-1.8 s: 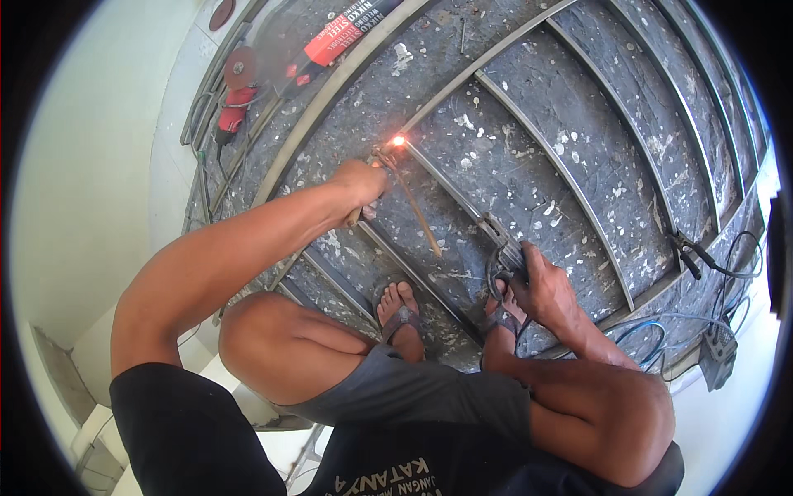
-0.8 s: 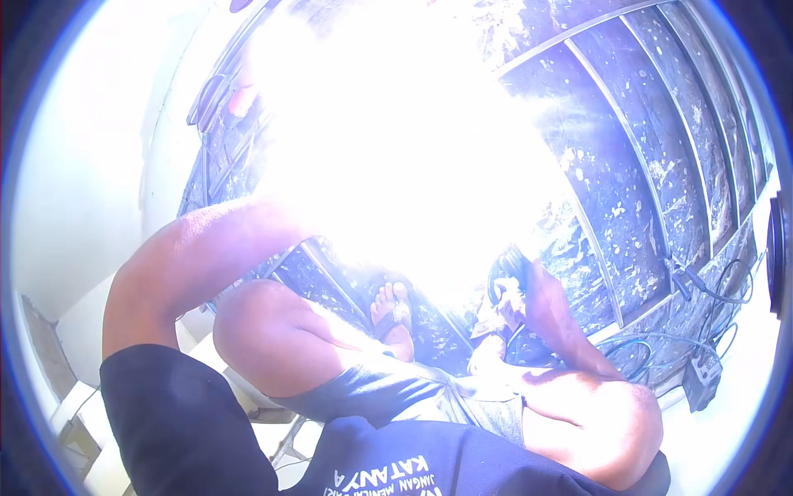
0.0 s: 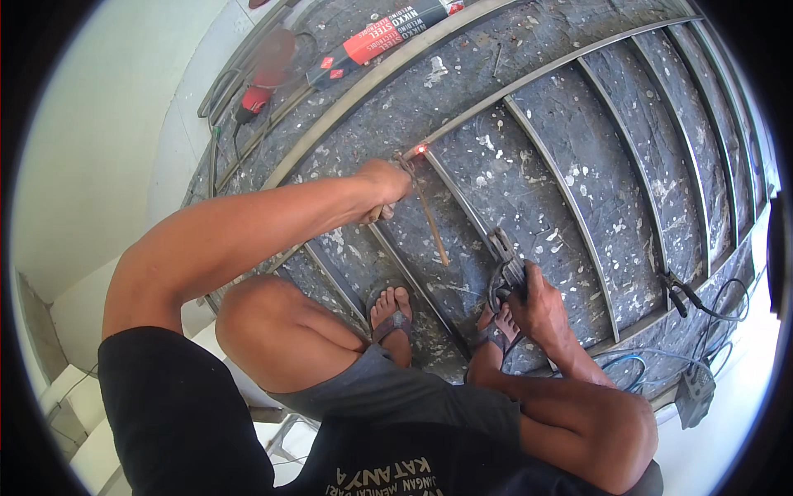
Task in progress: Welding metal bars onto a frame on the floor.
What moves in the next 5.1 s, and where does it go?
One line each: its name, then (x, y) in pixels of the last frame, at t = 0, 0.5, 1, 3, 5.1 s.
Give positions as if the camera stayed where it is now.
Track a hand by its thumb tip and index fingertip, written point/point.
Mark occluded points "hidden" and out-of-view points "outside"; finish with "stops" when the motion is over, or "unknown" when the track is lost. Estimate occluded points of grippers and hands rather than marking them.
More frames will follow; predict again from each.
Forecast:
welding electrode holder with rod: (511, 264) (510, 265) (514, 265) (507, 264) (548, 233)
left hand: (403, 192)/(396, 194) (405, 192)/(398, 193) (408, 179)/(404, 185) (406, 188)/(399, 189) (411, 183)/(408, 181)
right hand: (517, 295)/(527, 262) (517, 294)/(528, 262) (511, 296)/(529, 262) (508, 294)/(522, 262) (535, 258)/(549, 244)

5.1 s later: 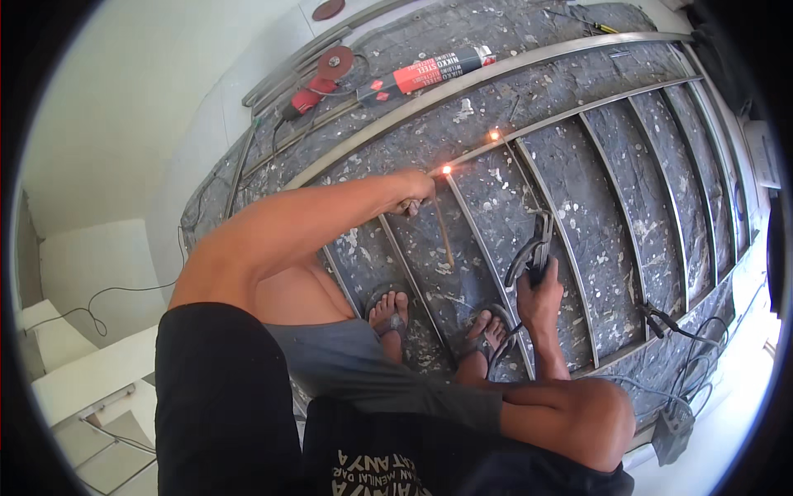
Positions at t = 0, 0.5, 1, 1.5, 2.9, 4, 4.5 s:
welding electrode holder with rod: (540, 252) (539, 251) (538, 257) (508, 267) (497, 274) stops
right hand: (527, 272)/(540, 262) (524, 276)/(538, 264) (524, 283)/(542, 264) (497, 291)/(516, 265) (496, 298)/(509, 277) stops

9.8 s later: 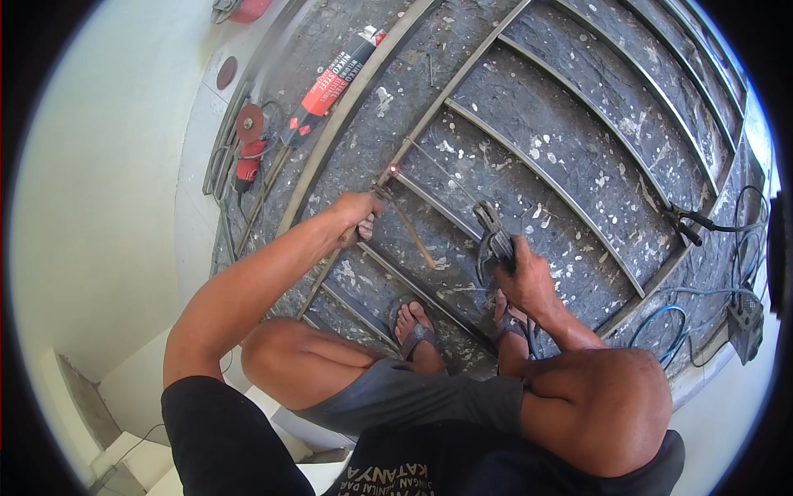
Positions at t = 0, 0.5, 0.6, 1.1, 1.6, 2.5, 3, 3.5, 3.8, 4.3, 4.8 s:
welding electrode holder with rod: (499, 236) (499, 236) (501, 237) (483, 250) stops

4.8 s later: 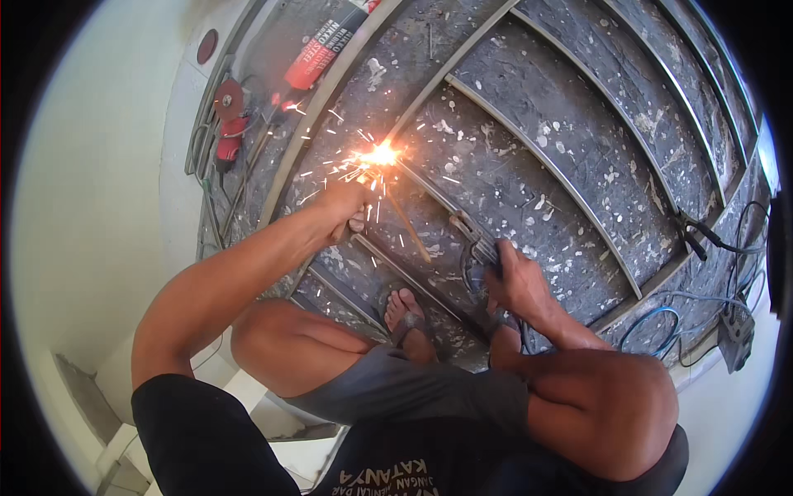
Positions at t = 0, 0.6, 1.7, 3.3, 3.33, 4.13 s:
welding electrode holder with rod: (481, 242) (485, 237) (489, 238) (492, 236) (491, 236) (499, 236)
right hand: (492, 273)/(499, 247) (496, 270)/(503, 243) (499, 269)/(506, 241) (500, 268)/(508, 242) (501, 268)/(508, 242) (505, 268)/(513, 237)

